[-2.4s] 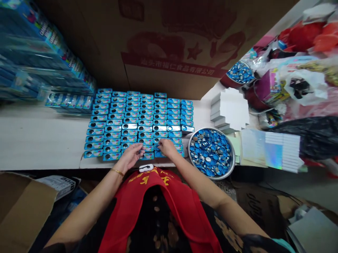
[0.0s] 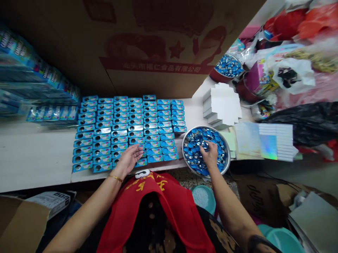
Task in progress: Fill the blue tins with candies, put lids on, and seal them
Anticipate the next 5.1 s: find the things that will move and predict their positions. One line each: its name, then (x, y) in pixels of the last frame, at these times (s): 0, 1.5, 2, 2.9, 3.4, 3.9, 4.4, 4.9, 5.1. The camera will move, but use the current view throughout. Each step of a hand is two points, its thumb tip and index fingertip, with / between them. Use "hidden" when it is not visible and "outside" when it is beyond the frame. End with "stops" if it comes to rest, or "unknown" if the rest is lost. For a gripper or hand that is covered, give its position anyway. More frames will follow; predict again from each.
handful of blue and silver lids: (205, 146) (125, 152) (124, 151) (122, 150) (123, 148) (122, 149) (124, 149) (122, 147) (120, 147)
left hand: (138, 147)/(140, 145) (123, 145)/(129, 143) (122, 145)/(127, 143) (119, 143)/(124, 141) (121, 143)/(126, 141) (120, 142)/(125, 141) (121, 143)/(125, 140) (120, 142)/(125, 139) (117, 142)/(122, 139)
right hand: (201, 146)/(204, 141) (143, 138)/(143, 135) (148, 134)/(149, 134) (142, 132)/(142, 128) (148, 137)/(148, 136) (148, 139)/(148, 131) (134, 145)/(128, 143) (144, 130)/(143, 129) (149, 125)/(149, 121)

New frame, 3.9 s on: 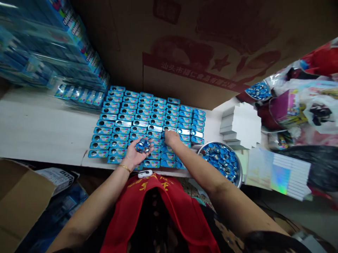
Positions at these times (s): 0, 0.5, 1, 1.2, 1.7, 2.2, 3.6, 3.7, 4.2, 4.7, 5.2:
handful of blue and silver lids: (143, 146) (145, 147) (143, 144) (142, 144) (143, 140) (148, 143) (143, 136) (143, 135) (144, 133) (140, 136) (138, 139)
left hand: (141, 139)/(146, 138) (143, 139)/(147, 138) (142, 139)/(148, 137) (140, 138)/(145, 136) (141, 135)/(147, 133) (148, 138)/(151, 135) (141, 130)/(146, 129) (142, 130)/(146, 128) (144, 128)/(147, 127) (141, 130)/(144, 129) (139, 132)/(142, 131)
right hand: (165, 141)/(165, 133) (155, 145)/(150, 142) (167, 132)/(165, 131) (169, 127)/(169, 123) (167, 129)/(166, 123) (156, 142)/(151, 139) (162, 121)/(163, 118) (154, 126)/(153, 124) (161, 122)/(159, 122) (168, 118)/(170, 112) (162, 112)/(161, 110)

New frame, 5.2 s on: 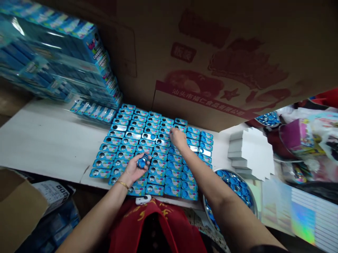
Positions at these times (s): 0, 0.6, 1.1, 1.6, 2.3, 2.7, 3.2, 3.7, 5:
handful of blue and silver lids: (143, 162) (140, 160) (144, 156) (148, 158) (149, 156) (149, 152) (152, 152) (147, 151) (147, 150)
left hand: (145, 154)/(148, 152) (142, 154)/(145, 152) (146, 150)/(148, 147) (150, 151)/(151, 149) (151, 151)/(154, 148) (148, 143)/(153, 144) (154, 146)/(155, 143) (149, 145)/(151, 144) (147, 145)/(148, 143)
right hand: (169, 133)/(169, 130) (180, 124)/(177, 123) (176, 126)/(176, 123) (154, 147)/(150, 144) (176, 132)/(178, 128) (172, 131)/(172, 127) (154, 149)/(156, 146) (180, 121)/(181, 123) (151, 150)/(150, 145)

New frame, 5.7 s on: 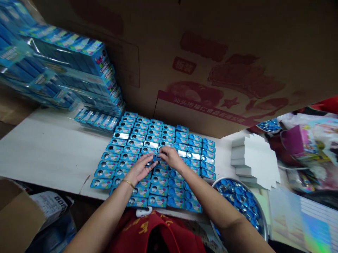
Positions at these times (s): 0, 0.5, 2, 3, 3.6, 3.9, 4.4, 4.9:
handful of blue and silver lids: (151, 161) (142, 156) (137, 159) (124, 163) (126, 162) (137, 165) (139, 170) (136, 167)
left hand: (152, 157)/(152, 154) (143, 154)/(142, 150) (138, 154)/(138, 152) (125, 157)/(127, 155) (127, 159)/(128, 155) (138, 160)/(138, 158) (141, 164)/(142, 161) (137, 163)/(138, 160)
right hand: (159, 153)/(159, 155) (165, 128)/(167, 125) (165, 132)/(167, 127) (167, 137)/(166, 136) (159, 138)/(162, 134) (141, 160)/(137, 159) (162, 144)/(162, 140) (163, 143)/(165, 137)

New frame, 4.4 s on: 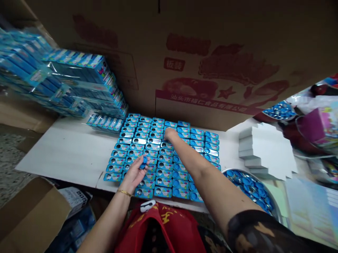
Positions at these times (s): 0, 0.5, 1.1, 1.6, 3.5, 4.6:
handful of blue and silver lids: (143, 163) (140, 161) (130, 171) (126, 165) (130, 159) hidden
left hand: (144, 158)/(145, 156) (141, 157)/(141, 155) (134, 167)/(136, 166) (130, 160)/(131, 159) (129, 160)/(136, 151) (128, 167)/(135, 156)
right hand: (165, 140)/(165, 137) (165, 139)/(167, 134) (150, 164)/(150, 163) (160, 149)/(159, 148) (160, 148)/(162, 143) (164, 155)/(167, 151)

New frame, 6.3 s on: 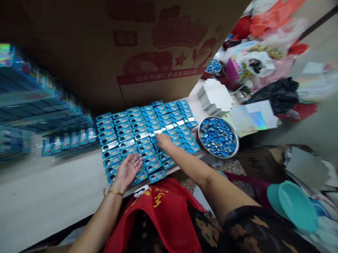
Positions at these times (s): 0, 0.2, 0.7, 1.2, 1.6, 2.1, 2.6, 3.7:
handful of blue and silver lids: hidden hidden (212, 138) (175, 148) (129, 159) (126, 162) (125, 170) (127, 174)
left hand: (130, 156)/(135, 154) (128, 155)/(133, 152) (130, 153)/(135, 150) (141, 149)/(148, 148) (128, 150)/(134, 151) (126, 155)/(128, 152) (126, 161)/(128, 158) (127, 165)/(130, 162)

